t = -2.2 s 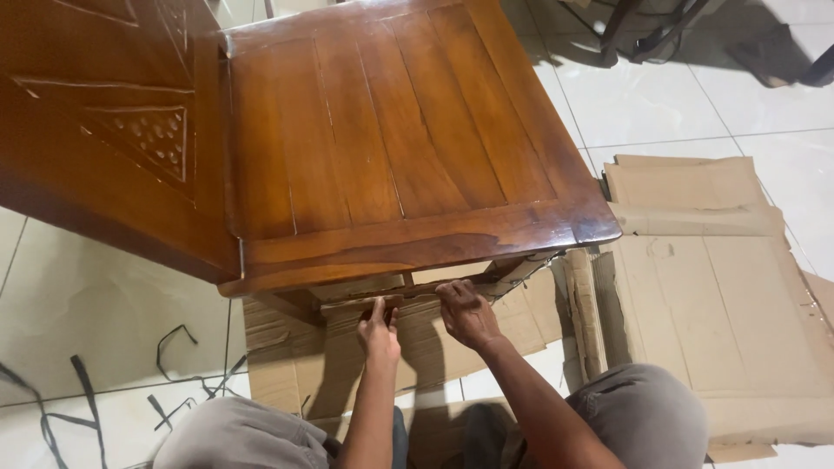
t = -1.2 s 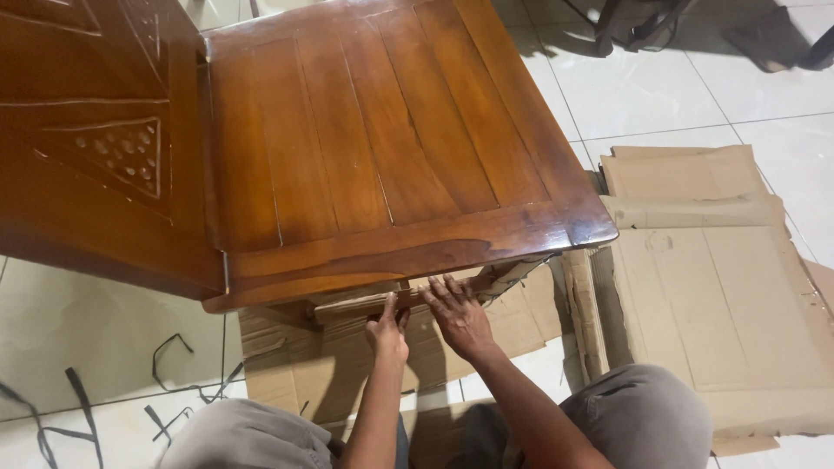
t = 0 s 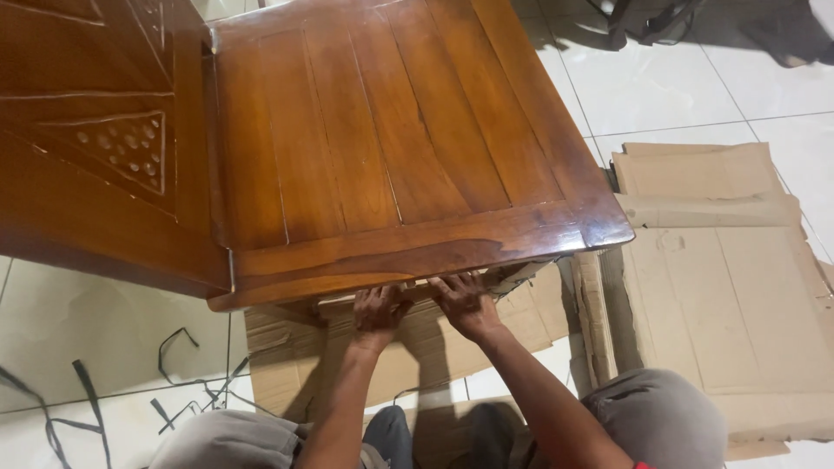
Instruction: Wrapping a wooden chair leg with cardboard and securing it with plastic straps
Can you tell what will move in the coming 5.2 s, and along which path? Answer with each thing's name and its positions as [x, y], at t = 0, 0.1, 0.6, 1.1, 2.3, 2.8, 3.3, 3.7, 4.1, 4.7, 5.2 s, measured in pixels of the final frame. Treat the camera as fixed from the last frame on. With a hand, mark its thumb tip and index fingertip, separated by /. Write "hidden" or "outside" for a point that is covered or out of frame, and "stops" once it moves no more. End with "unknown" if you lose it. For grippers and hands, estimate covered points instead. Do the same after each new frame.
creased cardboard strip: [412, 297] [413, 297] [413, 301] [415, 298] [397, 309] stops
black plastic strap: hidden hidden hidden hidden hidden hidden hidden [248, 420] [235, 426] [241, 416] [230, 406]
left hand: [410, 304]/[399, 293] [408, 305]/[396, 290] [403, 309]/[393, 302] [400, 301]/[395, 296] [467, 341]/[470, 316] [474, 354]/[475, 350] [394, 371]/[395, 366] [340, 389]/[343, 385] [292, 416]/[271, 411] [277, 414]/[270, 408] [255, 417]/[252, 409]
right hand: [437, 297]/[435, 285] [436, 297]/[436, 284] [445, 301]/[445, 288] [451, 301]/[447, 286] [469, 362]/[475, 329] [480, 377]/[484, 363] [400, 394]/[399, 382] [348, 410]/[346, 395] [343, 420]/[339, 406] [354, 422]/[343, 405] [352, 416]/[345, 402]

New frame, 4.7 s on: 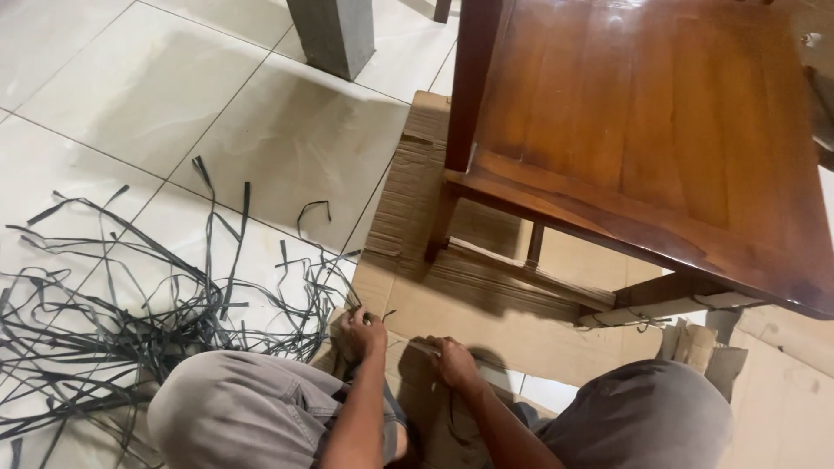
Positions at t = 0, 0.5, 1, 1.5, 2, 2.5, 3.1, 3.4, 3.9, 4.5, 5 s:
black plastic strap: [353, 297] [362, 282] [456, 310] [544, 334] [581, 350] [597, 328] [613, 314] [609, 313] [599, 319] [604, 316] [625, 312]
left hand: [374, 314]/[368, 307] [368, 304]/[367, 296] [456, 304]/[450, 300] [526, 353]/[526, 346] [568, 364]/[572, 357] [595, 314]/[603, 301] [594, 312]/[578, 306] [590, 307]/[582, 301] [572, 286]/[581, 289] [568, 299]/[592, 295] [595, 286]/[599, 290]
right hand: [434, 358]/[429, 339] [438, 352]/[435, 337] [470, 302]/[467, 299] [555, 308]/[555, 311] [565, 348]/[561, 352] [590, 334]/[586, 335] [624, 304]/[620, 318] [617, 300]/[616, 316] [610, 305]/[603, 318] [610, 327]/[599, 325] [622, 321]/[625, 325]

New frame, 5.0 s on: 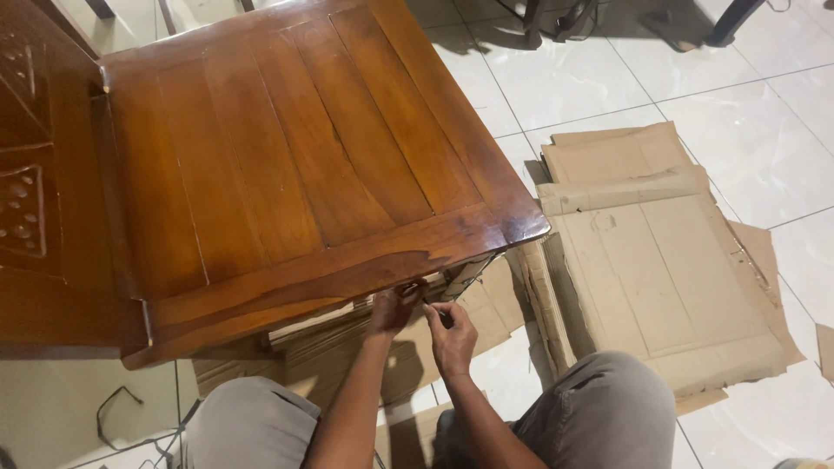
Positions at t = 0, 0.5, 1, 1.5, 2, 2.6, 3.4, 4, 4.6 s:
left hand: [403, 278]/[412, 277] [430, 300]/[428, 288] [434, 297]/[426, 291] [433, 293]/[428, 290] [428, 299]/[430, 290] [427, 288]/[422, 292] [416, 290]/[416, 298] [419, 277]/[415, 280] [421, 282]/[414, 283]

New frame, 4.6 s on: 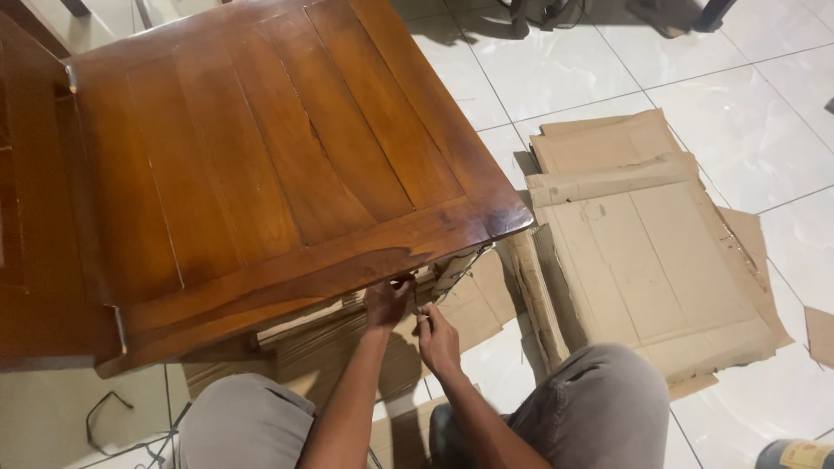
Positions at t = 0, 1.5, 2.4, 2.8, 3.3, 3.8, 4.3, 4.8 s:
right hand: [422, 321]/[415, 317] [420, 302]/[416, 300] [428, 296]/[432, 292] [426, 296]/[422, 292] [422, 297]/[421, 292] [421, 300]/[418, 295] [421, 295]/[416, 293] [418, 292]/[419, 296]

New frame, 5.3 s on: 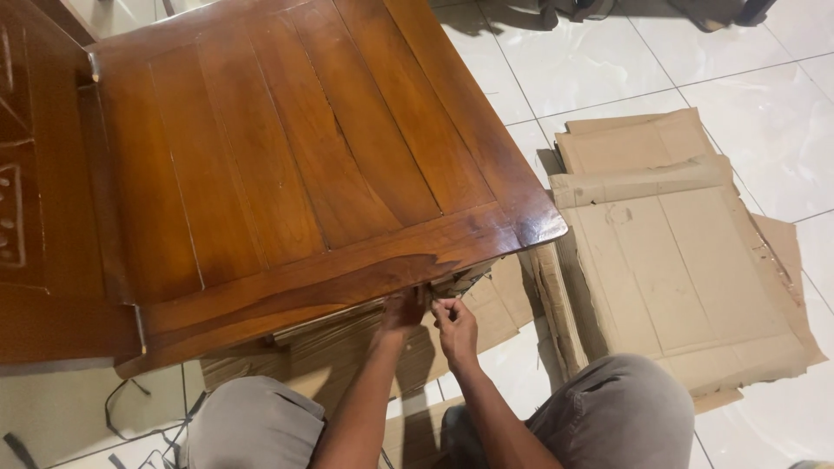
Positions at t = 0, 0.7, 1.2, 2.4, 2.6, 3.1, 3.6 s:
black plastic strap: hidden hidden hidden [363, 441] [352, 436] [381, 359] [385, 352]
left hand: [417, 292]/[418, 278] [427, 282]/[411, 287] [434, 278]/[412, 290] [374, 300]/[382, 303] [350, 325]/[351, 327] [372, 345]/[364, 368] [384, 349]/[383, 347]
right hand: [433, 302]/[434, 307] [434, 311]/[433, 324] [429, 316]/[428, 332] [378, 468]/[371, 466] outside/[366, 455] [384, 382]/[378, 376] [393, 366]/[392, 357]

